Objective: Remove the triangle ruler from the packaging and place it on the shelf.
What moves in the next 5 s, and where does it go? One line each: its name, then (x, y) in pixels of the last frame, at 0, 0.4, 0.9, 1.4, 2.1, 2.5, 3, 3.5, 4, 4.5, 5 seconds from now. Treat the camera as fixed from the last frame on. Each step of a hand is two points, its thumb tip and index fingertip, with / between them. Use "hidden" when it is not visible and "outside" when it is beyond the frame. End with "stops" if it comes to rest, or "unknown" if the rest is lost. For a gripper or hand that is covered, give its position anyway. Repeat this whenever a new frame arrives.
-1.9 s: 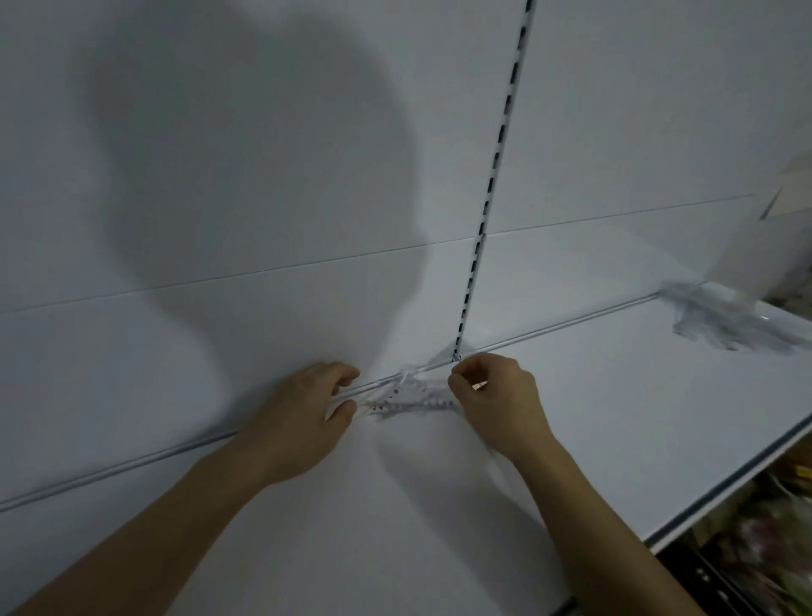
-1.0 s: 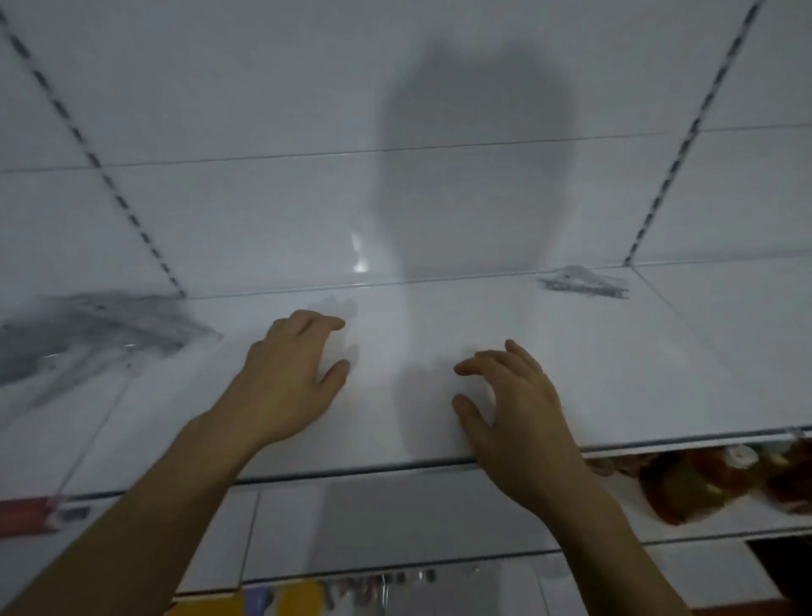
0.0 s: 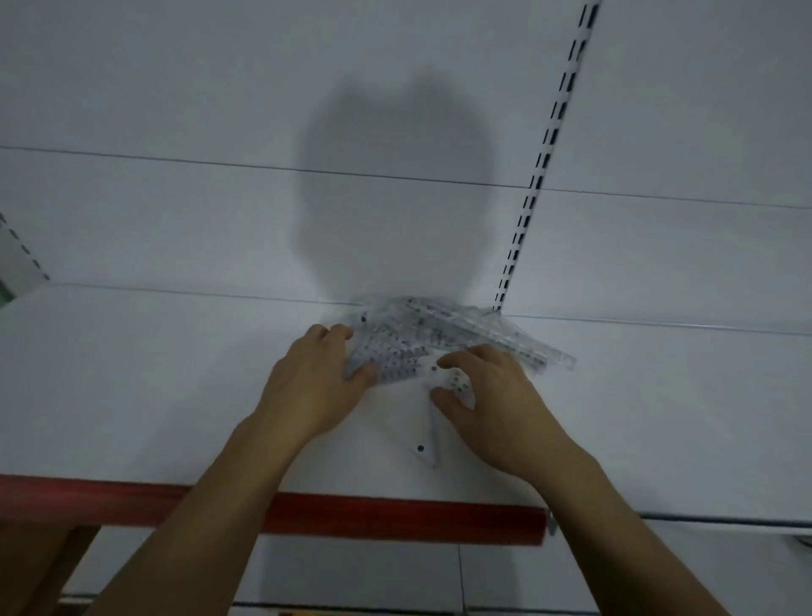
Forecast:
clear triangle ruler with black numbers: hidden hidden hidden hidden hidden (385, 369) (386, 363) (551, 333) outside outside outside
narrow clear triangle ruler with black numbers: hidden hidden hidden hidden (457, 363) (485, 379) (452, 332) (604, 336) outside outside outside
left hand: (376, 360)/(351, 330) (352, 345)/(347, 345) (343, 340)/(334, 353) (337, 335)/(330, 353) (368, 353)/(368, 369) (369, 375)/(369, 399) (372, 375)/(373, 396) (521, 335)/(545, 347) outside outside outside
right hand: (438, 384)/(437, 356) (466, 379)/(429, 342) (427, 350)/(428, 339) (427, 354)/(426, 340) (420, 333)/(444, 328) (441, 359)/(468, 337) (438, 309)/(449, 319) (631, 307)/(624, 299) outside outside outside

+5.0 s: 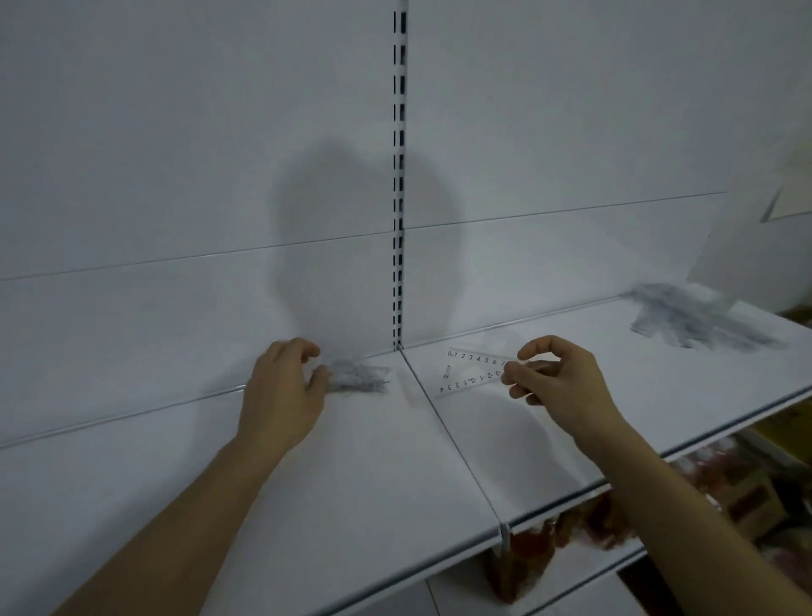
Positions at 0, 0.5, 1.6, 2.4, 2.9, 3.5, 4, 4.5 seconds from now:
narrow clear triangle ruler with black numbers: (471, 371) (465, 353) hidden hidden hidden hidden (466, 351) (466, 351)
clear triangle ruler with black dot: hidden hidden hidden outside outside outside (220, 482) (449, 361)
clear straight stencil ruler: hidden hidden hidden outside outside outside (359, 503) (559, 397)
left hand: (321, 369)/(317, 357) (344, 379)/(343, 366) outside outside outside outside (163, 513)/(174, 521) (426, 373)/(434, 372)
right hand: (510, 367)/(520, 364) (496, 340)/(507, 338) outside outside outside outside (366, 586)/(375, 543) (564, 445)/(574, 411)

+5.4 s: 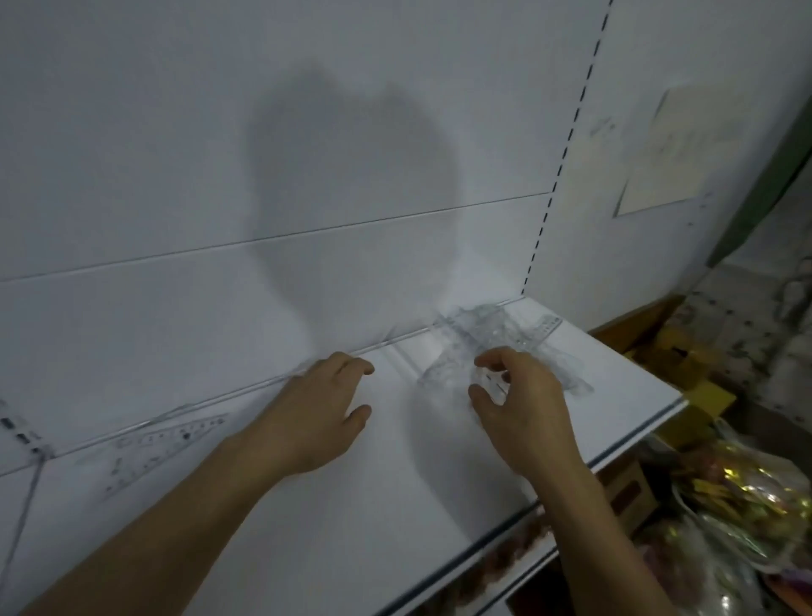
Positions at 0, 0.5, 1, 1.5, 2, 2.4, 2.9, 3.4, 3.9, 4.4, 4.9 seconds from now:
left hand: (372, 398)/(373, 360) (369, 396)/(349, 356) outside unknown
right hand: (470, 386)/(474, 364) (450, 338)/(444, 321) outside unknown

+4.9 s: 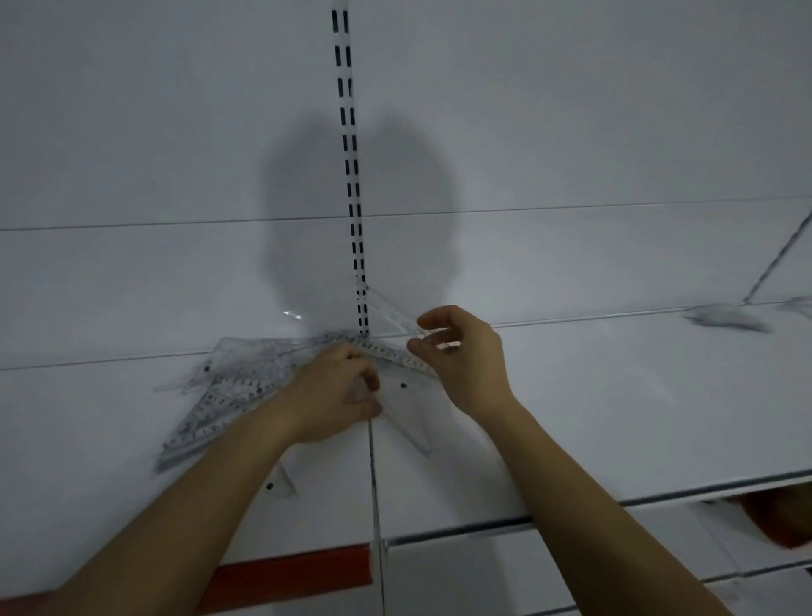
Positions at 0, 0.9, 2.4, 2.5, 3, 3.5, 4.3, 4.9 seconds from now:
clear triangle ruler with black dot: (403, 417) (479, 356) hidden hidden outside hidden hidden hidden
clear straight stencil ruler: (400, 319) (555, 366) outside outside outside hidden hidden hidden
left hand: (388, 408)/(380, 391) (466, 382)/(467, 370) outside outside outside outside (682, 486)/(562, 446) (351, 480)/(279, 450)
right hand: (410, 342)/(420, 326) (572, 402)/(585, 382) outside outside outside outside (740, 458)/(656, 378) (427, 371)/(406, 342)

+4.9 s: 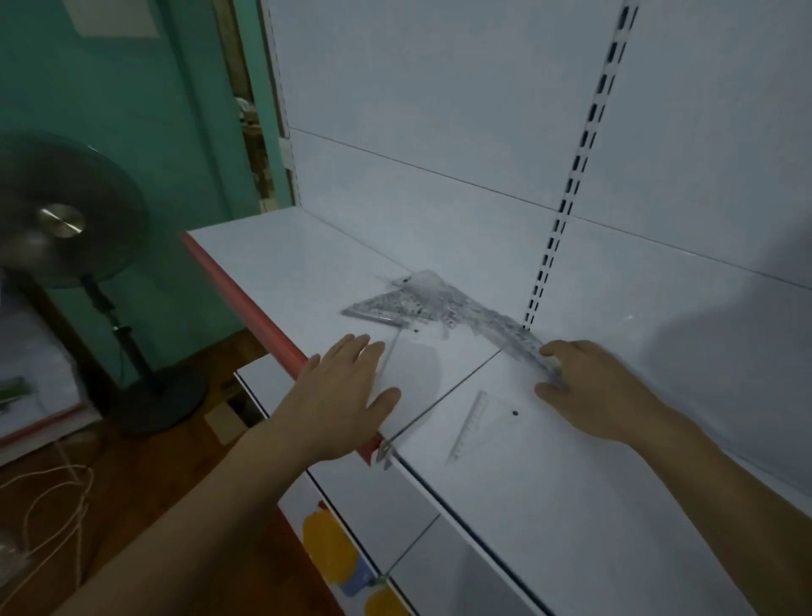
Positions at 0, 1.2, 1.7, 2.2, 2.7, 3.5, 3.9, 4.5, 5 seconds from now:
clear triangle ruler with black dot: (485, 420) (494, 498) outside hidden hidden hidden hidden hidden hidden
clear straight stencil ruler: (523, 345) (591, 381) outside hidden hidden hidden hidden hidden hidden
left hand: (398, 383)/(382, 335) (447, 536)/(509, 507) (604, 605)/outside unknown
right hand: (537, 387)/(543, 354) (584, 433)/(616, 427) outside unknown

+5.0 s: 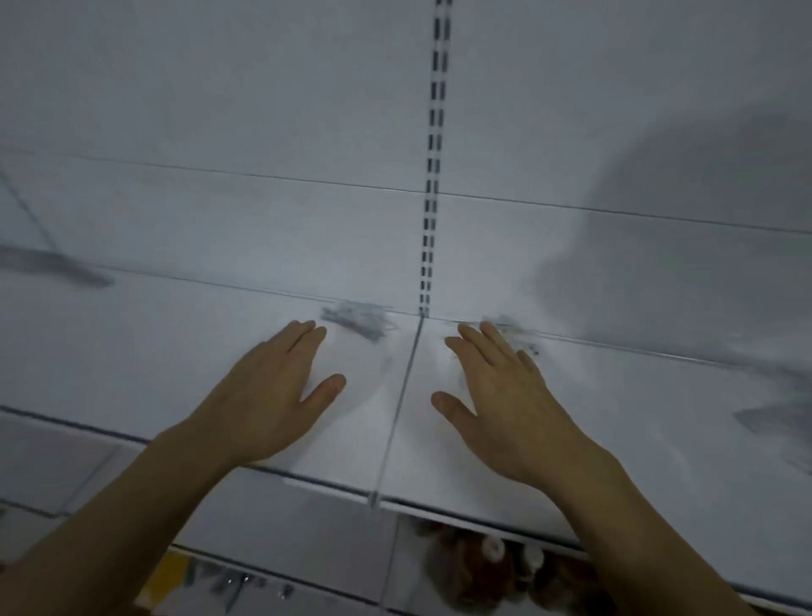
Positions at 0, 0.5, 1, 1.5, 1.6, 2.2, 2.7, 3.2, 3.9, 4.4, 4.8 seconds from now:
clear triangle ruler with black dot: hidden hidden hidden hidden hidden outside outside outside outside (116, 358) (299, 325)
clear triangle ruler with small ring mark: hidden hidden hidden hidden hidden outside outside outside outside (85, 430) (271, 374)
left hand: (346, 375)/(323, 321) outside outside outside outside outside outside outside outside (115, 327)/(117, 328) (301, 298)/(300, 302)
right hand: (437, 387)/(450, 329) outside outside outside outside outside outside outside outside (54, 499)/(63, 503) (275, 420)/(287, 404)

